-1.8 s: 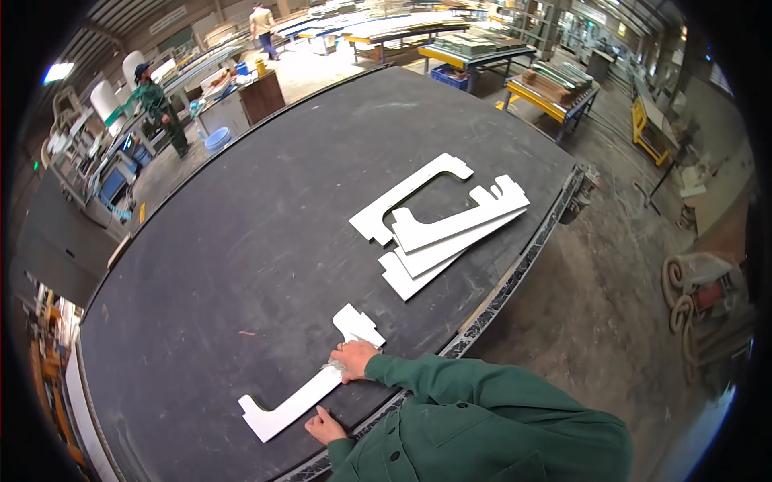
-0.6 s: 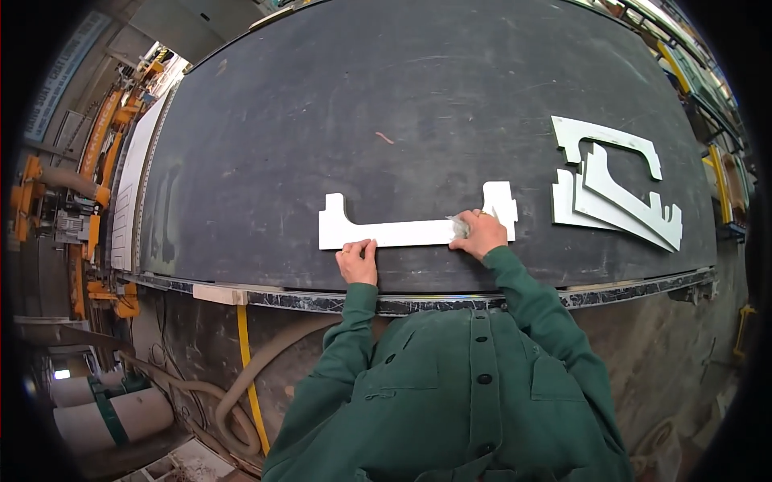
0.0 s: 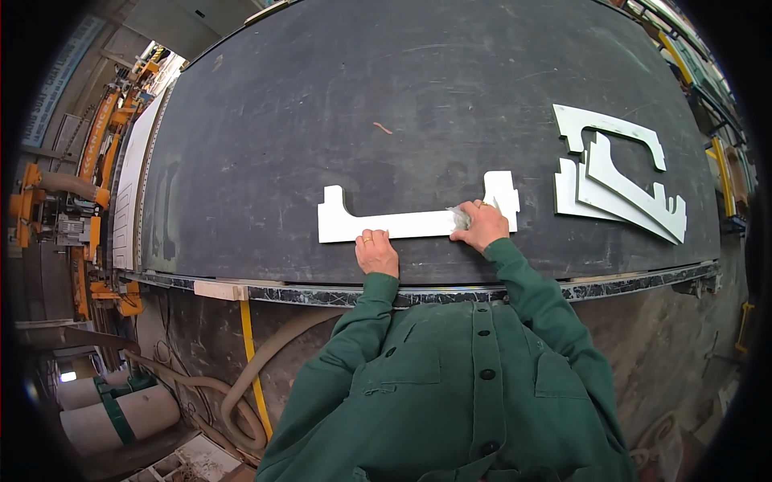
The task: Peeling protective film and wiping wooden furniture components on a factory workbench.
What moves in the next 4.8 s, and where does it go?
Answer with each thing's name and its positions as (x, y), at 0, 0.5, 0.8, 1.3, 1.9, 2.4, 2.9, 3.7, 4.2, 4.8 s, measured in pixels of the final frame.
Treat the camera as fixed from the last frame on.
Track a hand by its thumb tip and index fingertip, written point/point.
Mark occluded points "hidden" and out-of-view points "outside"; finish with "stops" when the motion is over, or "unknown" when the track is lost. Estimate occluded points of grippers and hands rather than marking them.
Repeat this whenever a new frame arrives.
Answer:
crumpled wad of protective film: (460, 218) (459, 218) (458, 219) (459, 219) (459, 219) (458, 219) (459, 219) (459, 219) (457, 218) (447, 235)
left hand: (386, 234)/(382, 235) (379, 232)/(375, 235) (383, 236)/(380, 235) (382, 237)/(378, 237) (384, 237)/(378, 237) (388, 239)/(382, 239) (386, 235)/(379, 237) (393, 239)/(388, 242) (379, 237)/(372, 241) (429, 227)/(444, 229)

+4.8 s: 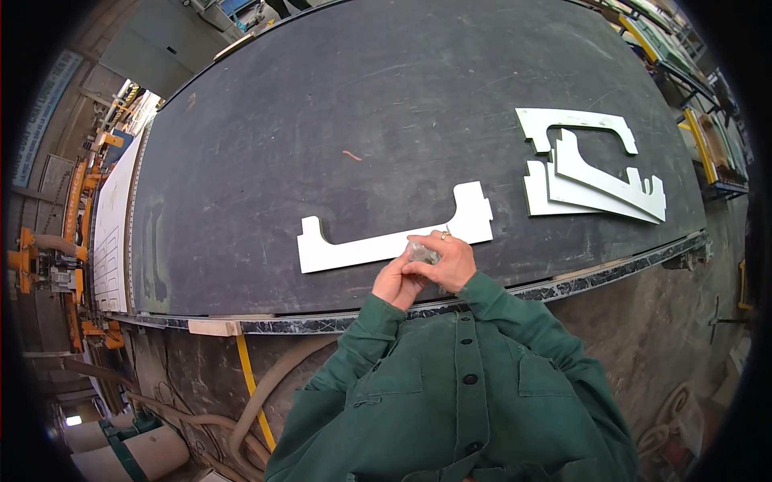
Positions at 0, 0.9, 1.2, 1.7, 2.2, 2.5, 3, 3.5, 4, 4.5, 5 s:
white U-shaped wooden panel: (391, 246) (404, 243) (404, 240) (423, 204) (557, 176) (614, 183) stops
white U-shaped wooden panel: (578, 118) (578, 118) (578, 118) (578, 118) (578, 118) (578, 118) (579, 120) (559, 61) (507, 93) (432, 227) (419, 262)
crumpled wad of protective film: (422, 253) (541, 270) (552, 276) (557, 303) (597, 297) (623, 304) (633, 313) (627, 324) (608, 296) (567, 289) (540, 311)
left hand: (404, 247)/(419, 247) (383, 264)/(367, 232) (380, 263)/(367, 237) (391, 239)/(373, 210) (534, 199)/(519, 166) (600, 198)/(591, 170) (577, 135)/(562, 111) (553, 73)/(540, 57) (504, 116)/(497, 112) (417, 236)/(418, 229) (410, 268)/(413, 251)
right hand: (410, 270)/(414, 239) (561, 240)/(552, 250) (586, 255)/(566, 258) (589, 285)/(576, 289) (620, 280)/(610, 279) (640, 290)/(632, 287) (647, 300)/(642, 299) (641, 314)/(637, 311) (619, 276)/(618, 270) (574, 262)/(568, 257) (540, 280)/(536, 279)

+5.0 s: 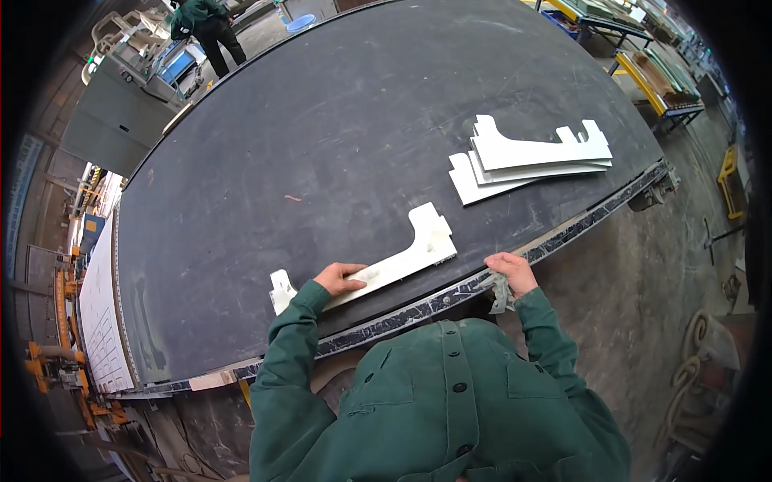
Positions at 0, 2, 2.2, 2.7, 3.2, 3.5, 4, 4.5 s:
white U-shaped wooden panel: (372, 277) (353, 278) stops
crumpled wad of protective film: (499, 292) (470, 280) (469, 280) (469, 281) (468, 282) (461, 283) (451, 279) (452, 282)
left hand: (365, 285)/(367, 269) (442, 270)/(439, 264) (442, 269)/(437, 266) (437, 256)/(431, 254) (441, 267)/(434, 263) (440, 263)/(433, 261) (434, 258)/(427, 255) (440, 257)/(429, 253)
right hand: (490, 262)/(486, 263) (455, 257)/(456, 256) (456, 257)/(456, 256) (455, 257)/(457, 256) (453, 259)/(455, 257) (445, 267)/(449, 266) stops

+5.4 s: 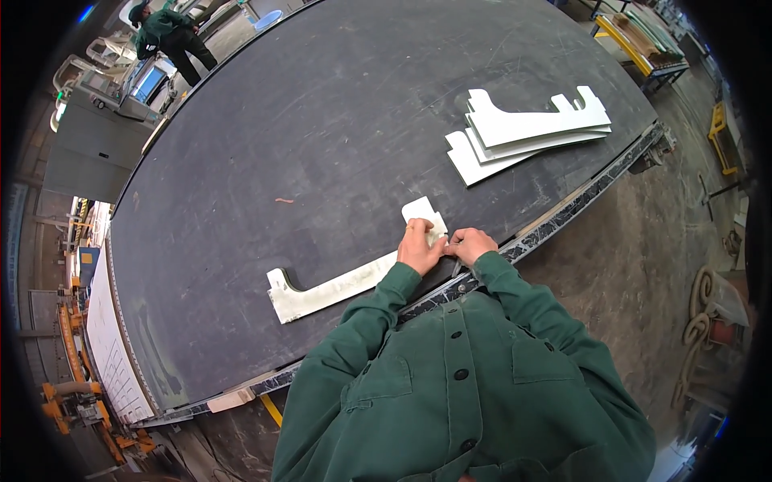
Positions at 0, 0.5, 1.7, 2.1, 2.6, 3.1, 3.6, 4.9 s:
white U-shaped wooden panel: (359, 280) (359, 280) (359, 280) (361, 280) (360, 280) (360, 280) (360, 280) (365, 298)
crumpled wad of protective film: (458, 265) (459, 265) (457, 266) (460, 263) (456, 248) (454, 248) (453, 248) hidden
translucent protective film strip: hidden hidden (366, 277) (412, 236) (410, 243) (403, 252) (398, 250) (325, 302)
left hand: (445, 237)/(430, 230) (444, 237)/(437, 230) (432, 225)/(425, 227) (414, 201)/(401, 202) (438, 222)/(424, 220) (424, 223)/(414, 226) (398, 235)/(394, 246) (273, 317)/(259, 323)
right hand: (447, 250)/(456, 250) (446, 252)/(456, 250) (445, 253)/(455, 251) (445, 252)/(457, 250) (438, 239)/(452, 229) (438, 237)/(452, 230) (437, 237)/(452, 230) (433, 228)/(430, 216)

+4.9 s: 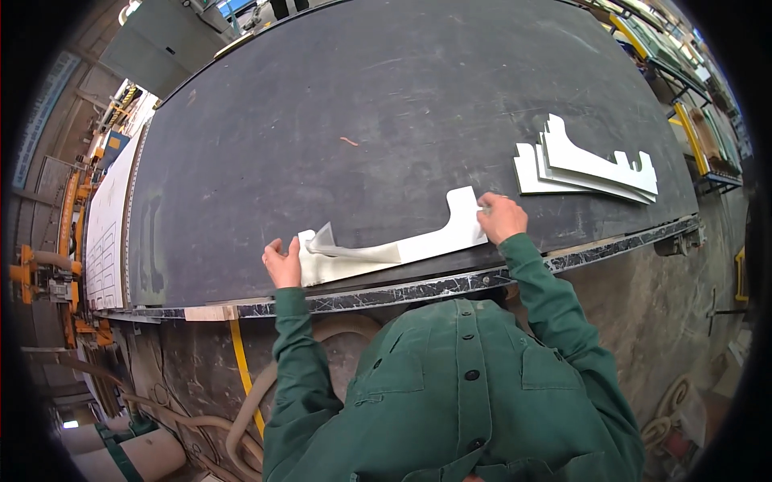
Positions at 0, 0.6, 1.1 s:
white U-shaped wooden panel: (398, 253) (405, 250) (434, 235)
translucent protective film strip: (347, 251) (354, 256) (400, 230)
left hand: (296, 242)/(279, 244) (402, 259)/(388, 253) (448, 237)/(433, 236)
right hand: (481, 216)/(481, 206) (427, 258)/(423, 241) (451, 219)/(455, 217)

